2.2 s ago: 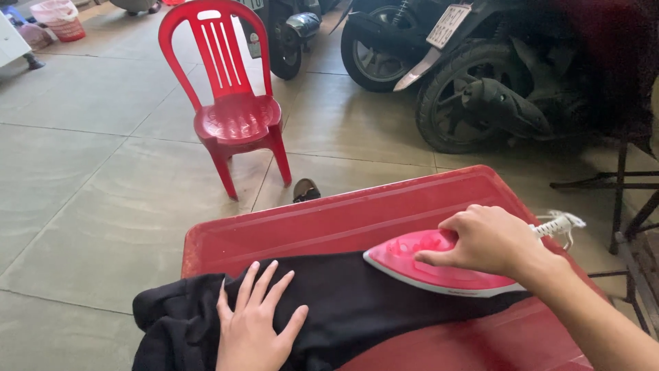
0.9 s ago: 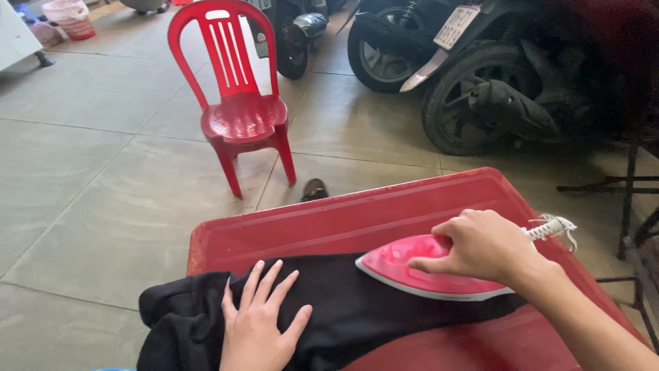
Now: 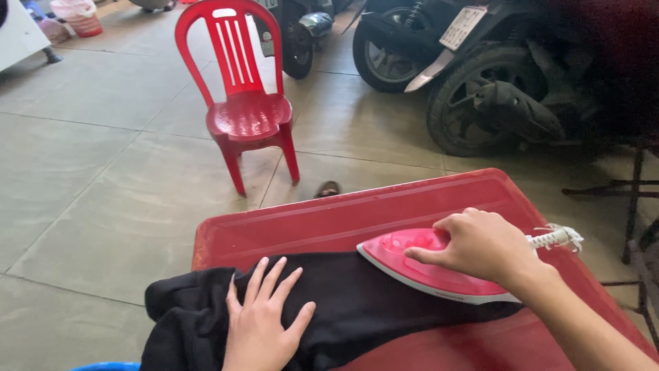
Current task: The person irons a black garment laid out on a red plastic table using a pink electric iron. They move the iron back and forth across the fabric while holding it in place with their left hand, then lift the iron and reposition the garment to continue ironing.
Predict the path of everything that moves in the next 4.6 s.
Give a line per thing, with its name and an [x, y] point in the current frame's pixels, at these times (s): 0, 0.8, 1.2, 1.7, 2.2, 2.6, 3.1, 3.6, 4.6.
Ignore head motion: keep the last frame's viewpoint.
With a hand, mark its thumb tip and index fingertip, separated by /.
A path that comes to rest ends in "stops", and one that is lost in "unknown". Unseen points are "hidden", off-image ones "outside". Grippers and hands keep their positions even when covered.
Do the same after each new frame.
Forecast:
pink electric iron: [443, 264] [442, 264] [439, 266] [438, 267] [438, 268] [434, 271] stops
right hand: [407, 254]/[456, 260] [404, 252]/[450, 258] [402, 258]/[448, 260] [403, 260]/[460, 260] [401, 260]/[458, 260] [400, 266]/[458, 259] [399, 262]/[453, 263] stops

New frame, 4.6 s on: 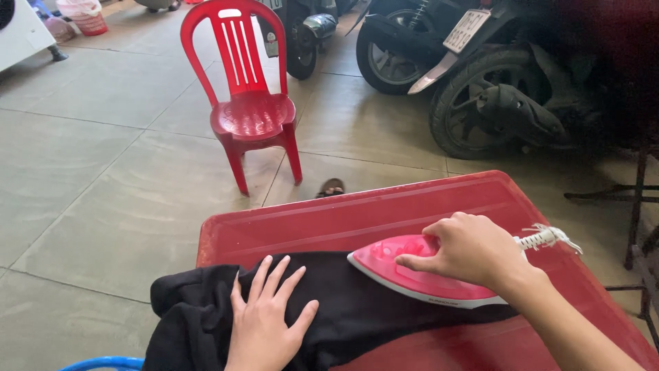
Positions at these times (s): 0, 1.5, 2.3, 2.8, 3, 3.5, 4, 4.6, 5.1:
right hand: [397, 261]/[454, 263] [396, 260]/[448, 266] [394, 270]/[451, 268] [392, 267]/[451, 268] [393, 268]/[445, 268] [393, 282]/[449, 266] [392, 272]/[449, 270] [391, 281]/[447, 270] [390, 275]/[444, 272]

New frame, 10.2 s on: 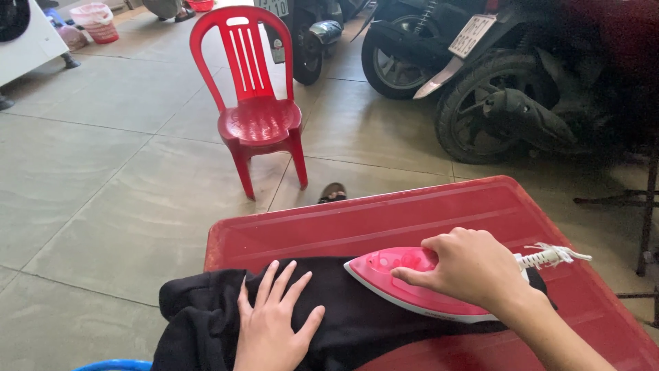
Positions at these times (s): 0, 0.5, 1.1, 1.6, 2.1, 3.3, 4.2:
right hand: [394, 277]/[450, 277] [395, 276]/[450, 277] [395, 275]/[452, 276] [396, 275]/[450, 276] [396, 276]/[449, 277] [380, 267]/[437, 276] [377, 260]/[434, 275]

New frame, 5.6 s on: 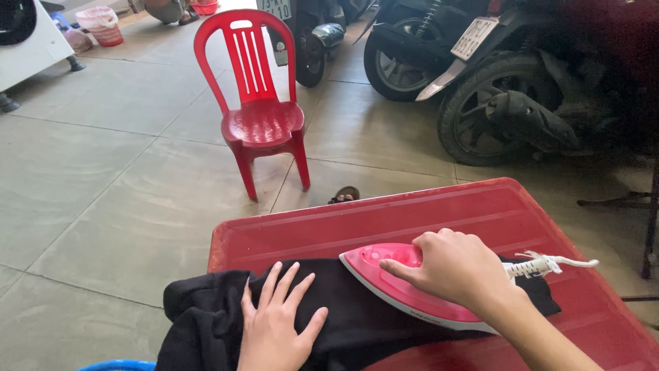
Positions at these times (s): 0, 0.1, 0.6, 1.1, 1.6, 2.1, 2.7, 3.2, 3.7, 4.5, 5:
right hand: [379, 264]/[432, 275] [380, 263]/[433, 278] [379, 263]/[434, 277] [379, 264]/[434, 278] [380, 263]/[434, 278] [382, 281]/[437, 283] stops

